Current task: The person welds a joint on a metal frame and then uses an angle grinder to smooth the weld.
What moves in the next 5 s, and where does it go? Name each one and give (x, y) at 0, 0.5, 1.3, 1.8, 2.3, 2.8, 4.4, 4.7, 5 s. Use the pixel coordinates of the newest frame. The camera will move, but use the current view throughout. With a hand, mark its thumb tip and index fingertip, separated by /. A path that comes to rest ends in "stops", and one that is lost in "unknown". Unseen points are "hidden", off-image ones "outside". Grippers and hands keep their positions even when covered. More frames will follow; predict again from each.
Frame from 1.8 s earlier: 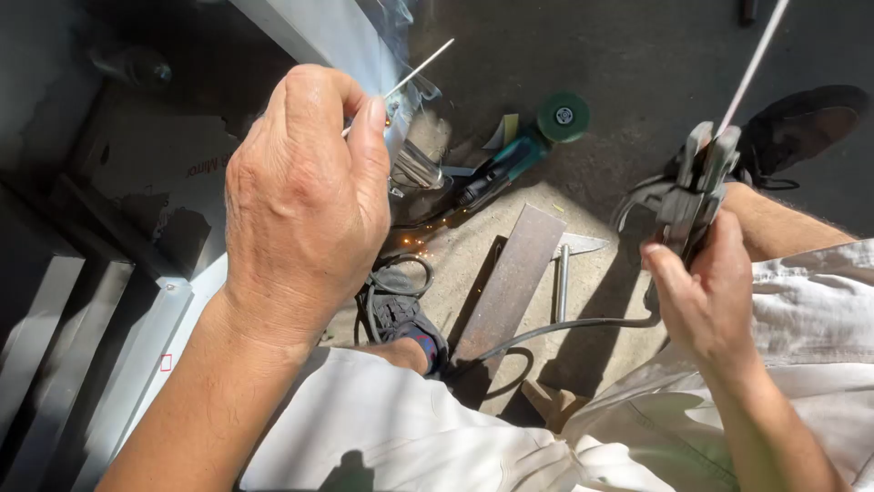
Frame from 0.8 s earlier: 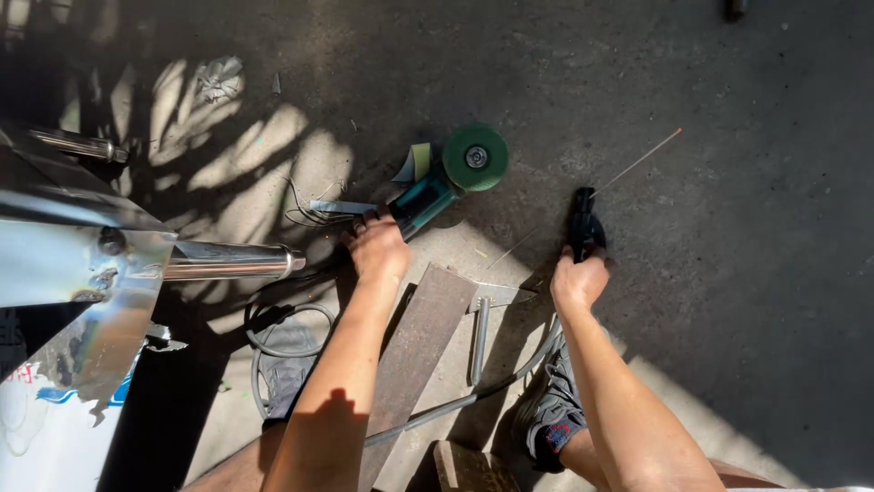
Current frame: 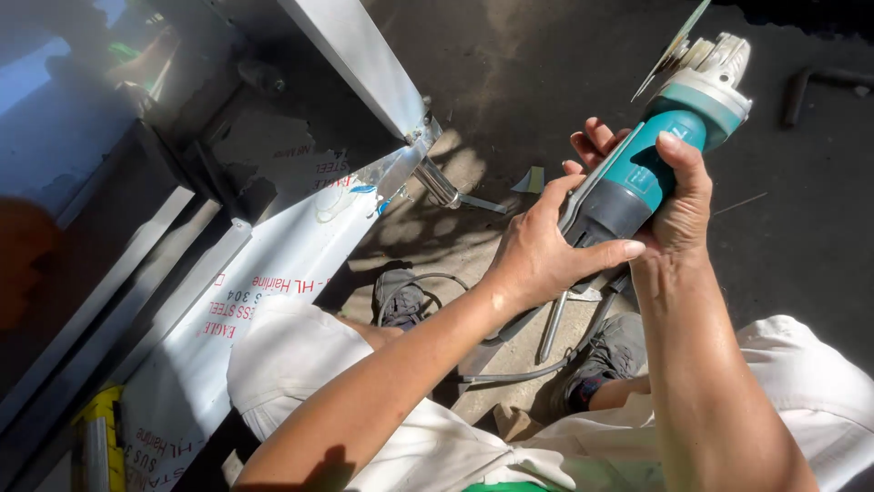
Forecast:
teal angle grinder: (653, 161) (481, 246) (449, 221) (449, 223) (448, 220) (446, 226) (449, 225) (445, 230) (454, 219)
left hand: (634, 252)/(574, 175) (436, 238)/(441, 236) (453, 212)/(443, 233) (447, 207)/(445, 216) (449, 205)/(447, 211) (449, 211)/(446, 216) (318, 249)/(317, 214) (274, 164)/(279, 148) (424, 125)/(385, 135)
right hand: (657, 140)/(616, 140) (458, 242)/(464, 235) (427, 233)/(437, 235) (425, 234)/(436, 240) (426, 231)/(437, 241) (424, 234)/(433, 241) (425, 224)/(434, 230) (418, 222)/(427, 228) (431, 210)/(440, 217)

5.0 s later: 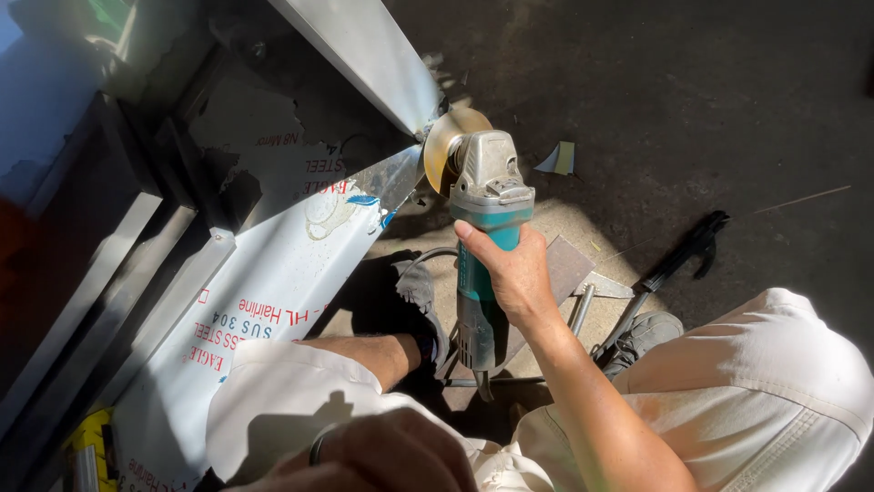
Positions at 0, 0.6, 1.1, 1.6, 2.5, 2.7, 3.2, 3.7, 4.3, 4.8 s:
teal angle grinder: (488, 239) (504, 232) (501, 235) (508, 235) (542, 207) (565, 212) (521, 212) (505, 202) stops
left hand: (499, 288)/(411, 221) (502, 212)/(506, 244) (494, 213)/(511, 226) (502, 211)/(517, 228) (549, 257)/(503, 263) (566, 276)/(511, 277) (517, 202)/(515, 195) (503, 196)/(493, 198) (507, 199)/(489, 200) (514, 196)/(494, 202)
right hand: (460, 232)/(470, 233) (526, 207)/(493, 243) (518, 214)/(499, 252) (524, 210)/(506, 249) (583, 188)/(520, 198) (628, 169)/(548, 168) (527, 193)/(510, 203) (512, 188)/(492, 199) (511, 193)/(487, 202) (520, 190)/(492, 196)

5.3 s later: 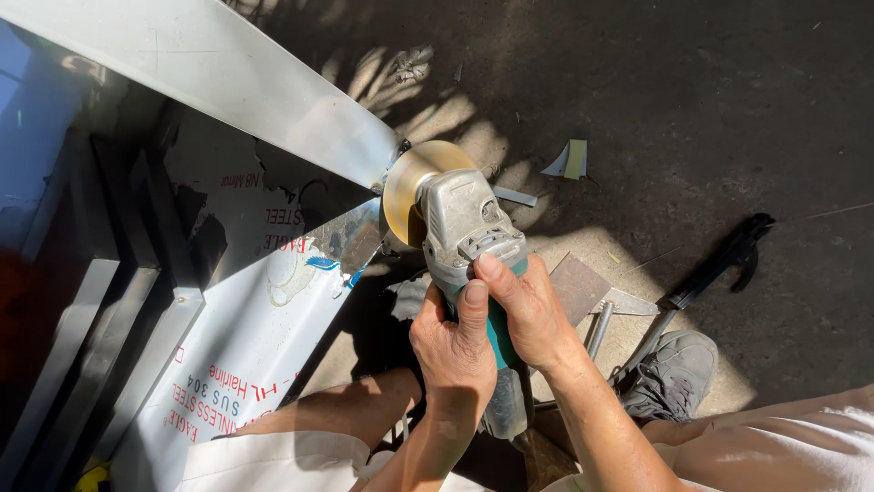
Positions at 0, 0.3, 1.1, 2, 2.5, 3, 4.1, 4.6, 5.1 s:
teal angle grinder: (478, 280) (480, 267) (474, 280) (485, 274) (479, 272) (481, 268) (483, 249) (499, 259) (482, 274)
left hand: (481, 284)/(476, 264) (484, 271)/(479, 266) (487, 282)/(467, 269) (483, 279)/(483, 275) (479, 280)/(474, 267) (477, 277)/(476, 262) (442, 261)/(486, 253) (461, 254)/(501, 242) (451, 266)/(489, 267)
right hand: (492, 261)/(466, 276) (494, 252)/(461, 266) (491, 256)/(458, 264) (494, 257)/(474, 280) (489, 257)/(476, 285) (489, 248)/(474, 272) (457, 250)/(480, 228) (487, 245)/(485, 246) (486, 248)/(468, 262)

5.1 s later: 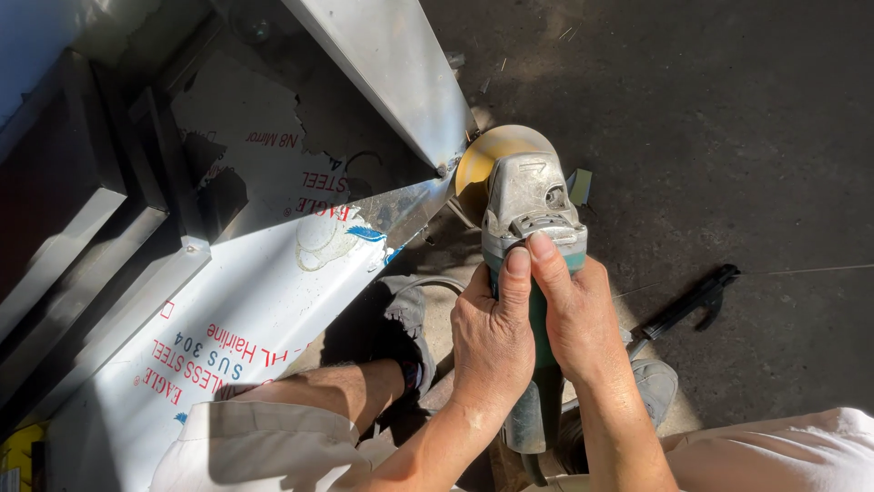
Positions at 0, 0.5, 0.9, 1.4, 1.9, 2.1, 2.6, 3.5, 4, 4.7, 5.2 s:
teal angle grinder: (533, 267) (547, 277) (549, 288) (543, 279) (547, 277) (544, 277) (550, 271) (537, 275) (530, 270) (525, 287) (516, 292)
left hand: (520, 251)/(533, 263) (517, 243)/(551, 266) (521, 252)/(567, 277) (517, 246)/(559, 285) (519, 245)/(555, 292) (516, 245)/(558, 289) (514, 234)/(561, 279) (528, 266)/(539, 267) (537, 270)/(523, 276) (527, 291)/(518, 289) (523, 298)/(507, 290)
right hand: (543, 242)/(510, 256) (553, 236)/(520, 260) (568, 226)/(531, 270) (561, 221)/(532, 267) (563, 219)/(536, 267) (561, 219)/(533, 264) (558, 208)/(543, 265) (554, 239)/(518, 257) (557, 247)/(512, 262) (543, 275)/(506, 282) (537, 273)/(503, 280)

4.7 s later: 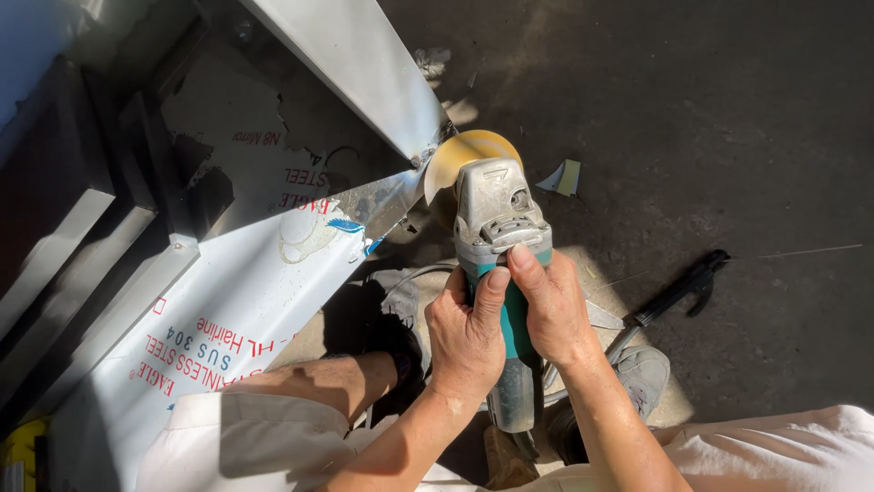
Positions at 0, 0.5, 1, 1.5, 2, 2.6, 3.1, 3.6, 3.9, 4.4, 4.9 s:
teal angle grinder: (504, 271) (496, 275) (482, 278) (484, 266) (499, 264) (497, 252) (489, 272) stops
left hand: (503, 272)/(499, 273) (499, 280)/(489, 275) (493, 276)/(481, 261) (504, 265)/(480, 251) (509, 268)/(492, 251) (503, 255)/(490, 246) (503, 271)/(487, 263) (500, 278)/(487, 269) (503, 279)/(487, 269) (504, 278)/(488, 269) (497, 279)/(478, 277)
right hand: (519, 257)/(488, 267) (514, 256)/(485, 266) (510, 260)/(474, 263) (522, 248)/(478, 240) (529, 246)/(488, 234) (525, 244)/(488, 246) (519, 247)/(475, 264) (517, 245)/(475, 266) (518, 260)/(475, 266) (518, 246)/(472, 259) (512, 266)/(476, 275)

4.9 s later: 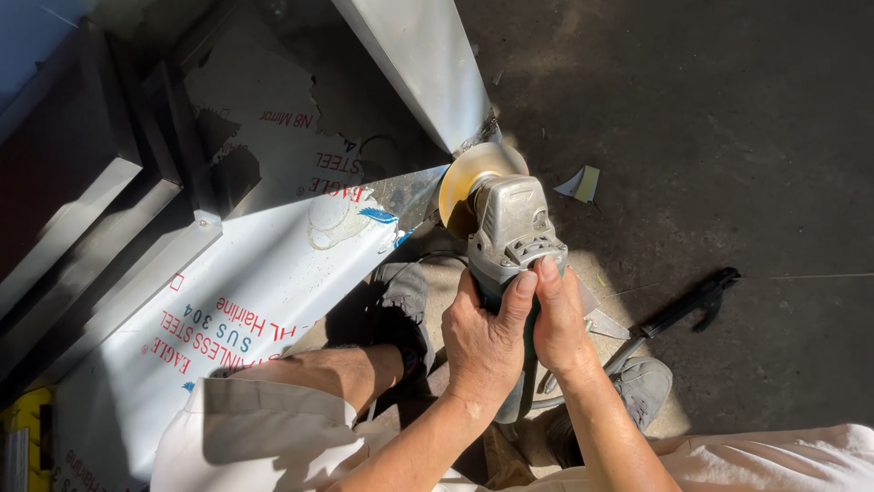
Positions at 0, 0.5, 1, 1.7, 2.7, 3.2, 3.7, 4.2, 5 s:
teal angle grinder: (515, 273) (505, 258) (496, 250) (500, 250) (506, 271) (508, 270) (509, 267) (513, 272) (517, 266)
left hand: (534, 276)/(507, 274) (534, 272)/(491, 264) (531, 270)/(471, 261) (532, 267)/(471, 267) (533, 279)/(501, 263) (533, 278)/(500, 267) (533, 277)/(502, 272) (534, 277)/(509, 269) (526, 270)/(515, 258)
right hand: (546, 264)/(503, 272) (548, 259)/(493, 241) (548, 251)/(489, 228) (548, 259)/(490, 234) (544, 263)/(494, 261) (543, 264)/(494, 267) (545, 261)/(494, 261) (551, 258)/(500, 248) (547, 254)/(505, 254)

